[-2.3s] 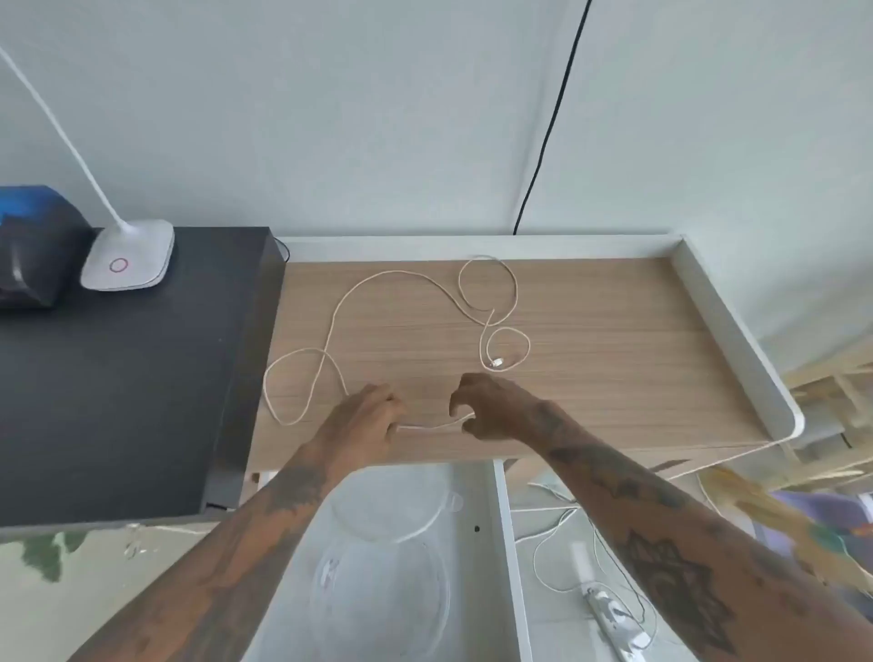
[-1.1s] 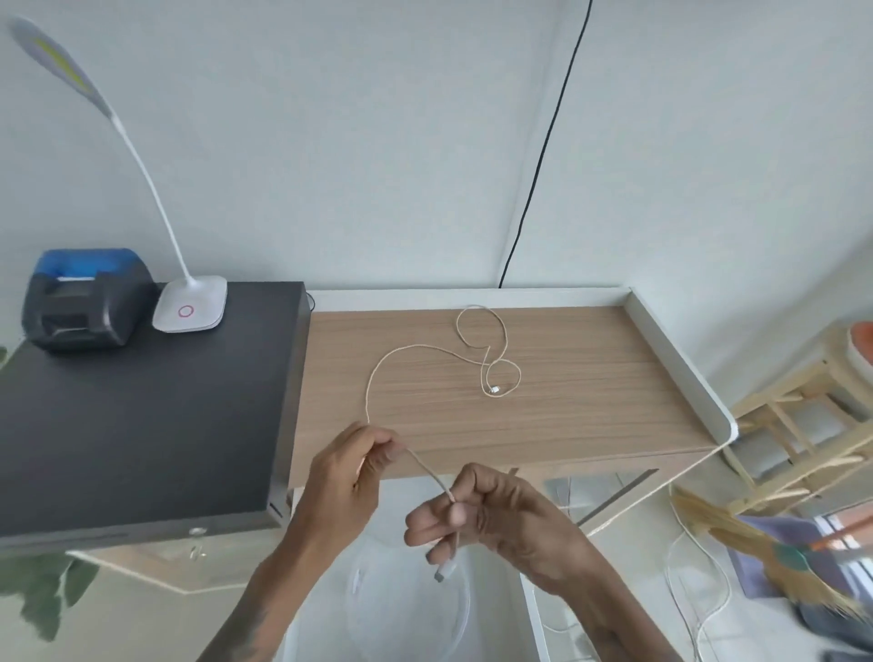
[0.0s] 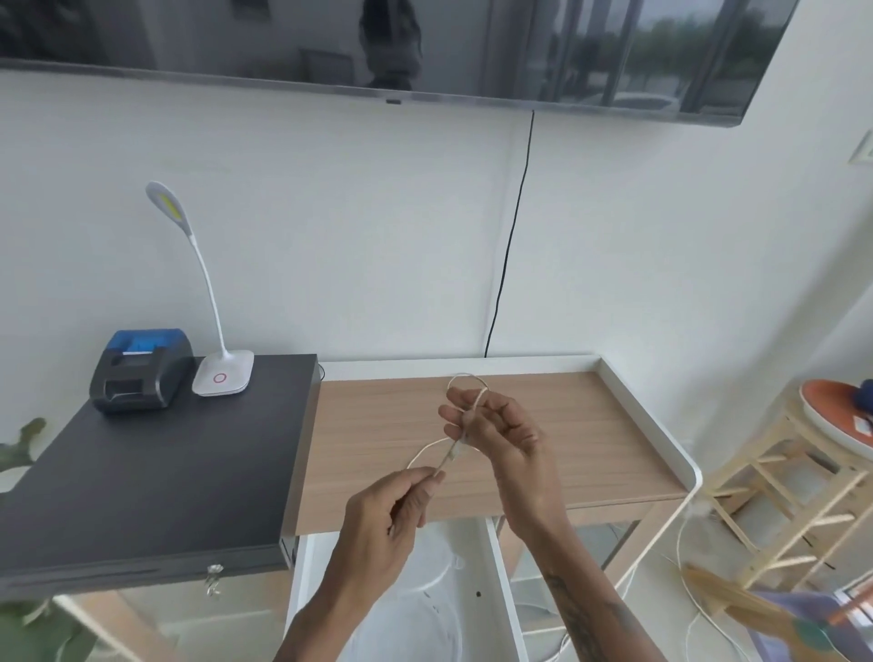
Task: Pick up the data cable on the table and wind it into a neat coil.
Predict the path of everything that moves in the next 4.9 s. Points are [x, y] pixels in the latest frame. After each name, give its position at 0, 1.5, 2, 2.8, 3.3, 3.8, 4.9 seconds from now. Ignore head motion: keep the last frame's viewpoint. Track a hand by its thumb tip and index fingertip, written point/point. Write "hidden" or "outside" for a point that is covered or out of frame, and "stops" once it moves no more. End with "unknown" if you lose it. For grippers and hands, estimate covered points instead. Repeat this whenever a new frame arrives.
white data cable: [450, 444] [443, 446] [479, 443] [445, 434] [468, 438] [478, 446] [508, 277]
left hand: [433, 479]/[447, 475] [437, 432]/[420, 429] [455, 394]/[429, 401] [394, 409]/[422, 402] [404, 385]/[411, 376] [453, 373]/[451, 381] [434, 332]/[439, 356]
right hand: [466, 417]/[459, 404] [459, 445]/[434, 444] [496, 440]/[470, 436] [459, 434]/[466, 445] [489, 462]/[480, 456] [501, 470]/[465, 453] [509, 285]/[498, 291]

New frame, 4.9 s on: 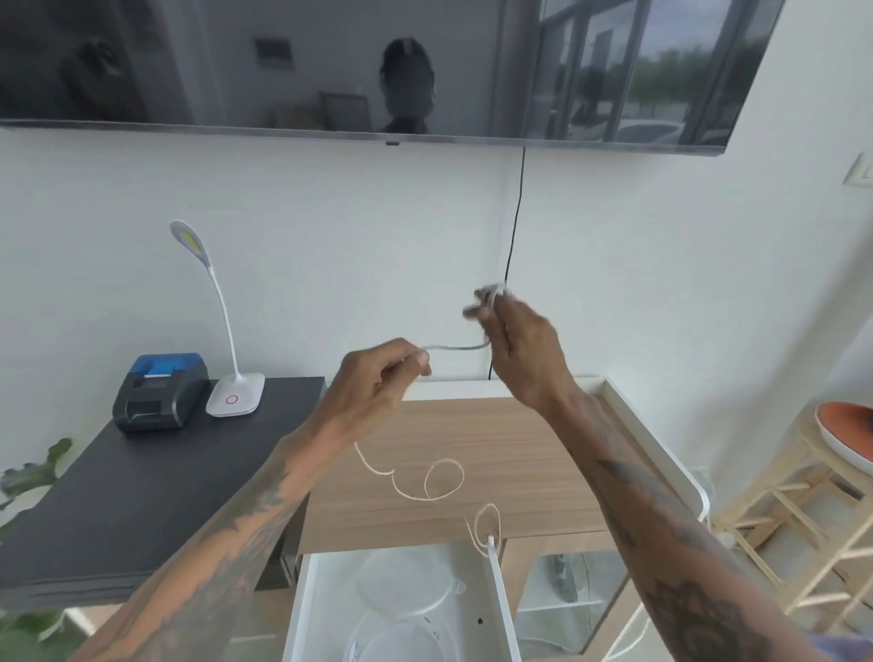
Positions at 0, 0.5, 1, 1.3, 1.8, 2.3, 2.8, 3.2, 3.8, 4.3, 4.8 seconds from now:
white data cable: [488, 303] [450, 385] [484, 307] [440, 373] [464, 332] [456, 373] [461, 397] [459, 373] [471, 408] [482, 339] [476, 355]
left hand: [420, 354]/[425, 376] [432, 321]/[435, 343] [458, 390]/[459, 418] [417, 333]/[414, 342] [461, 394]/[454, 421] [432, 367]/[439, 381] [446, 378]/[433, 384] [443, 378]/[445, 401] [428, 366]/[423, 371] [462, 377]/[467, 391] [457, 369]/[462, 394]
right hand: [490, 310]/[482, 316] [450, 363]/[435, 399] [478, 321]/[462, 305] [448, 350]/[427, 393] [450, 344]/[446, 356] [464, 348]/[435, 379] [455, 388]/[451, 417] [472, 353]/[438, 368] [474, 369]/[465, 423] [473, 344]/[475, 369] [505, 326]/[460, 344]

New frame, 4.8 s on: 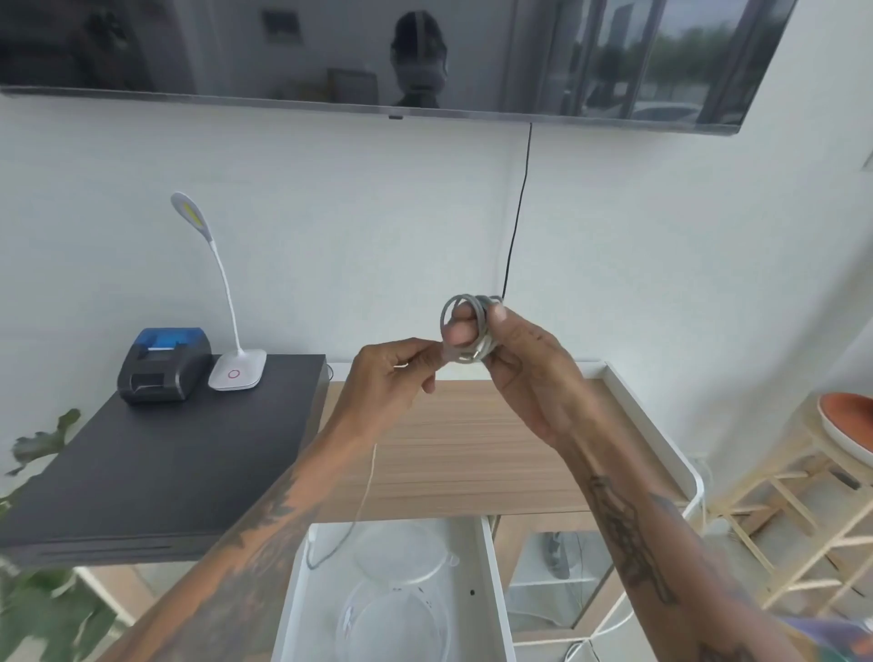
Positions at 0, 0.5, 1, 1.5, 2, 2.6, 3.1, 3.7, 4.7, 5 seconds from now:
white data cable: [468, 328] [458, 381] [485, 323] [473, 364] [452, 361] [449, 451] [427, 435] [426, 433] [456, 443] [464, 442]
left hand: [449, 342]/[454, 367] [444, 342]/[439, 351] [471, 393]/[463, 419] [448, 347]/[457, 360] [464, 396]/[458, 402] [462, 424]/[455, 428] [409, 395]/[415, 413] [388, 395]/[400, 421] [393, 388]/[392, 420] [435, 427]/[440, 443]
right hand: [497, 299]/[451, 315] [471, 331]/[450, 408] [473, 325]/[462, 348] [489, 317]/[459, 375] [436, 359]/[450, 397] [437, 380]/[414, 433] [428, 424]/[424, 418] [446, 416]/[440, 418] [477, 418]/[463, 424] [480, 418]/[466, 418]

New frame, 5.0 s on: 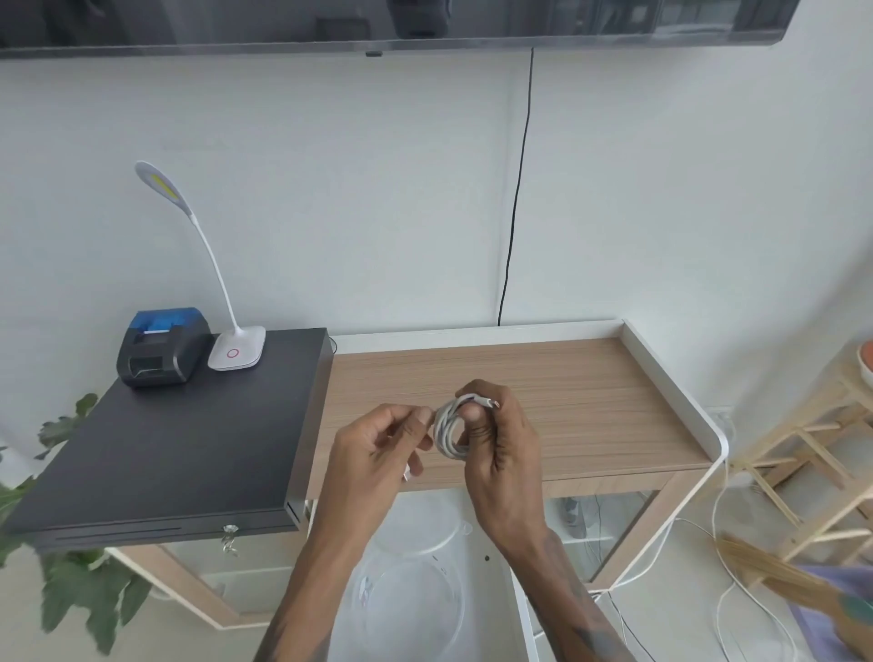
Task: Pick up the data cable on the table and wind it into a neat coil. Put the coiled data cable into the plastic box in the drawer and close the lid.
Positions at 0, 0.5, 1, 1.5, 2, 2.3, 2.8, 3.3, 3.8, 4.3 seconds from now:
white data cable: [458, 424] [464, 430] [455, 424] [435, 461] [449, 472] [430, 514] [402, 585] [400, 580] [398, 567] [398, 567]
round translucent plastic lid: [413, 523] [413, 523] [413, 523] [413, 523] [413, 523] [413, 523] [413, 523] [413, 523] [412, 531] [417, 550]
left hand: [426, 409]/[433, 426] [421, 427]/[434, 429] [459, 451]/[451, 439] [443, 462]/[432, 441] [422, 467]/[438, 466] [404, 501]/[400, 498] [400, 591]/[397, 584] [390, 599]/[398, 606] [357, 572]/[362, 582] [347, 587]/[365, 557]
right hand: [476, 397]/[460, 397] [480, 407]/[465, 401] [464, 413]/[447, 415] [446, 444]/[423, 438] [457, 449]/[436, 449] [443, 495]/[435, 488] [421, 586]/[412, 577] [428, 589]/[424, 595] [443, 514]/[478, 514] [458, 545]/[457, 536]

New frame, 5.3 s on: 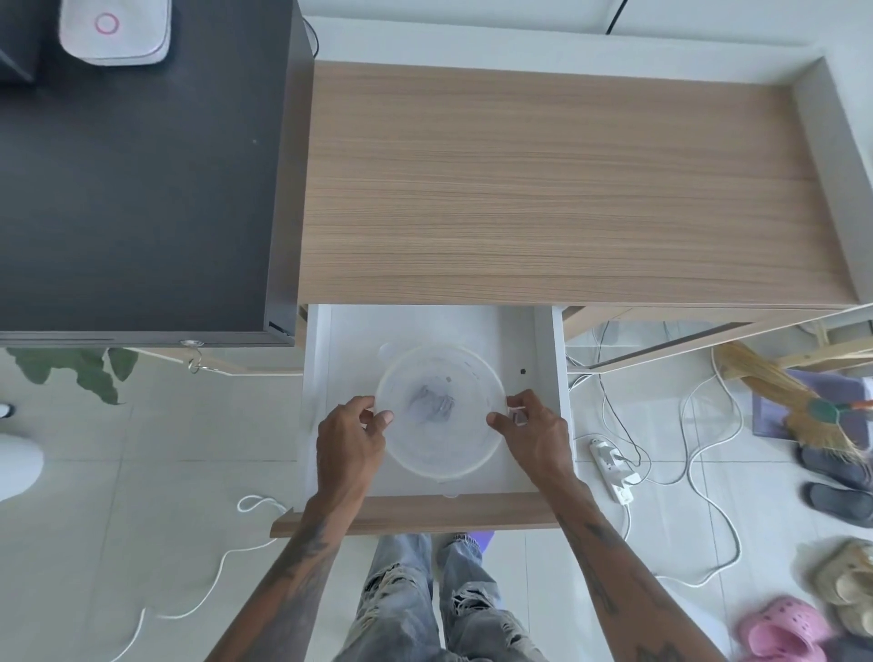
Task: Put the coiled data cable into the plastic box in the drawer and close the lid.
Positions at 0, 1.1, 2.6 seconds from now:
left hand: [387, 410]/[373, 400] [389, 410]/[374, 400] [413, 380]/[399, 366]
right hand: [491, 414]/[507, 408] [484, 399]/[515, 390] [458, 379]/[477, 354]

